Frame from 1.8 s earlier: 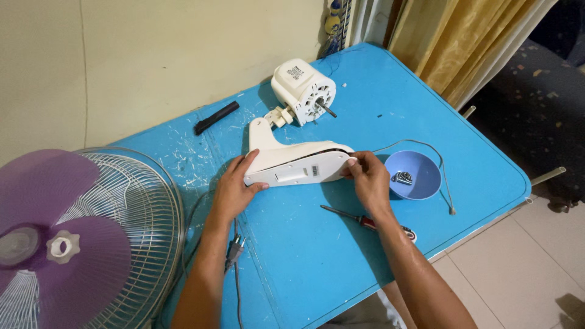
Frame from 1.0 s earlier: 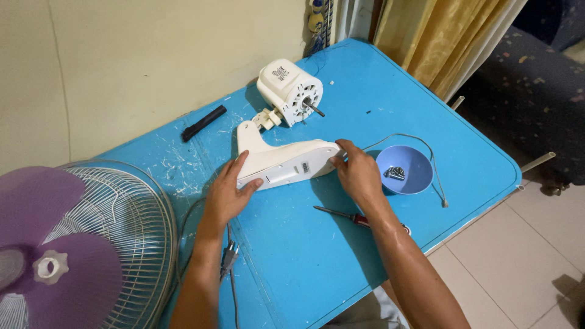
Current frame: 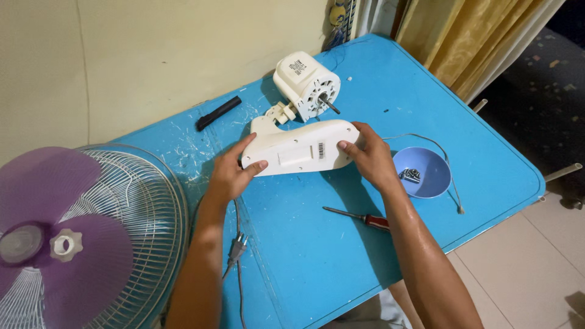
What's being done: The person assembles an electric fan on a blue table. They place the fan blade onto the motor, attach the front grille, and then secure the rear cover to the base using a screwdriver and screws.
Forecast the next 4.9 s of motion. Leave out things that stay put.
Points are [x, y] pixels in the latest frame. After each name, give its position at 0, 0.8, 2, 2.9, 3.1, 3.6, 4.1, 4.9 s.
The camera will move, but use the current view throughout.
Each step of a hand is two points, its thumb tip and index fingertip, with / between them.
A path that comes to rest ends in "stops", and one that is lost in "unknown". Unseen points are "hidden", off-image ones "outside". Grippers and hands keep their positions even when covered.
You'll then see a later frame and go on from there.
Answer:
left hand: [266, 164]/[253, 135] [281, 175]/[257, 139] [326, 158]/[319, 131] [329, 157]/[326, 138] [325, 156]/[324, 137] stops
right hand: [340, 142]/[351, 125] [334, 154]/[345, 134] [411, 174]/[406, 170] [353, 155]/[352, 148] [352, 156]/[350, 148] [350, 154]/[347, 147] [343, 151]/[349, 146] [387, 229]/[389, 215]

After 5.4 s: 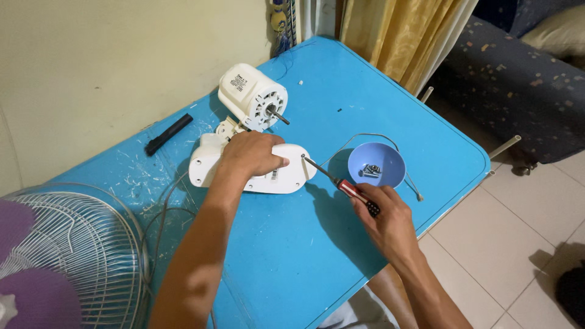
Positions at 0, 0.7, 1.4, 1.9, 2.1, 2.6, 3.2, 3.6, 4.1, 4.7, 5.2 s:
screwdriver with flag-patterned handle: [345, 186] [342, 181] [339, 171] [341, 169] stops
right hand: [355, 201]/[360, 185] [347, 194]/[352, 178] [357, 188]/[368, 170] [355, 187]/[373, 163] [361, 177]/[376, 159] [355, 176]/[368, 159] [355, 175]/[368, 159] [363, 173]/[380, 153] [352, 178]/[369, 160] [356, 177]/[372, 154] [353, 172]/[375, 144]

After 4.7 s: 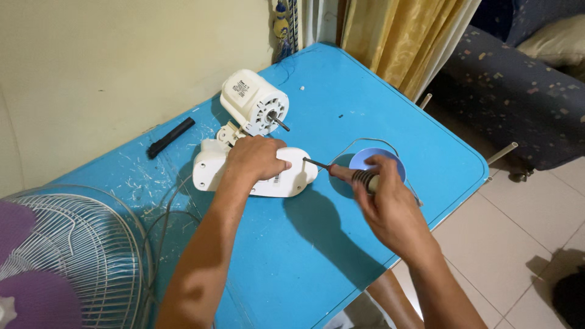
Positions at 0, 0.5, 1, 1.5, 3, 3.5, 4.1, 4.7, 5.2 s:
screwdriver with flag-patterned handle: [341, 173] [343, 169] [340, 170] [339, 170] [320, 239] stops
right hand: [358, 181]/[375, 159] [356, 176]/[378, 149] [356, 180]/[372, 158] [348, 176]/[360, 155] [374, 173]/[365, 169] [369, 177]/[364, 173] [390, 153]/[386, 148] [387, 162]/[386, 155] [385, 163]/[384, 156]

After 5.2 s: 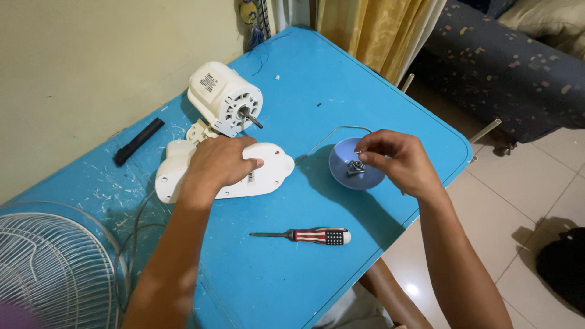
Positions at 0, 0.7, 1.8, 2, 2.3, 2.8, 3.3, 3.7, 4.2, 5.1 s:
small metal screw: hidden hidden hidden hidden [342, 171] [276, 178] [277, 169] [277, 161] [278, 152] [275, 157]
left hand: [260, 164]/[253, 152] [259, 165]/[251, 153] [258, 165]/[251, 152] [259, 166]/[251, 151] [257, 164]/[252, 151] [254, 159]/[247, 142] [250, 153]/[242, 136] [247, 147]/[236, 127] [243, 145]/[231, 124] [242, 145]/[229, 125]
right hand: [361, 157]/[359, 149] [374, 164]/[364, 162] [366, 174]/[366, 170] [367, 173]/[364, 167] [351, 184]/[341, 172] [280, 184]/[278, 176] [279, 175]/[280, 171] [282, 163]/[282, 158] [282, 155]/[282, 149] [278, 163]/[279, 153]

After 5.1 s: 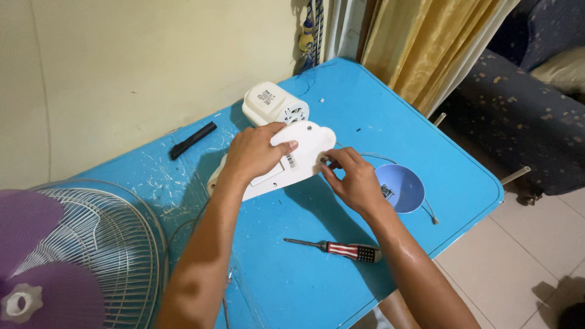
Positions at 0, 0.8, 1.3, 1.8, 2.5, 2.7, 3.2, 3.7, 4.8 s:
screwdriver with flag-patterned handle: [335, 248] [335, 248] [335, 248] [335, 248] [336, 247] [339, 241] [367, 188] [367, 188] [354, 181]
right hand: [324, 167]/[326, 157] [326, 165]/[324, 157] [324, 168]/[321, 157] [323, 168]/[322, 158] [349, 262]/[348, 229] [354, 251]/[354, 237] [379, 203]/[384, 188] [378, 202]/[383, 188] [359, 192]/[367, 177]

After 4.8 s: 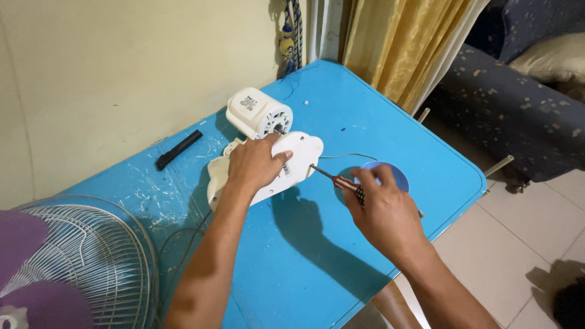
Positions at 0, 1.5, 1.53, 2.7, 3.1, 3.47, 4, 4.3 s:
white fan base with motor: [264, 166] [270, 174] stops
screwdriver with flag-patterned handle: [342, 183] [340, 190] [341, 193] [344, 191] [345, 197] [346, 198] [348, 188] [349, 192]
small metal screw: [312, 165] [318, 182] stops
left hand: [289, 155]/[279, 137] [303, 166]/[292, 153] [303, 167]/[291, 154] [302, 166]/[289, 156] stops
right hand: [347, 194]/[354, 178] [338, 201]/[346, 181] [340, 200]/[348, 182] [348, 199]/[347, 188] [351, 215]/[343, 201] [350, 208]/[356, 192] [360, 199]/[369, 178] [358, 202]/[368, 183]

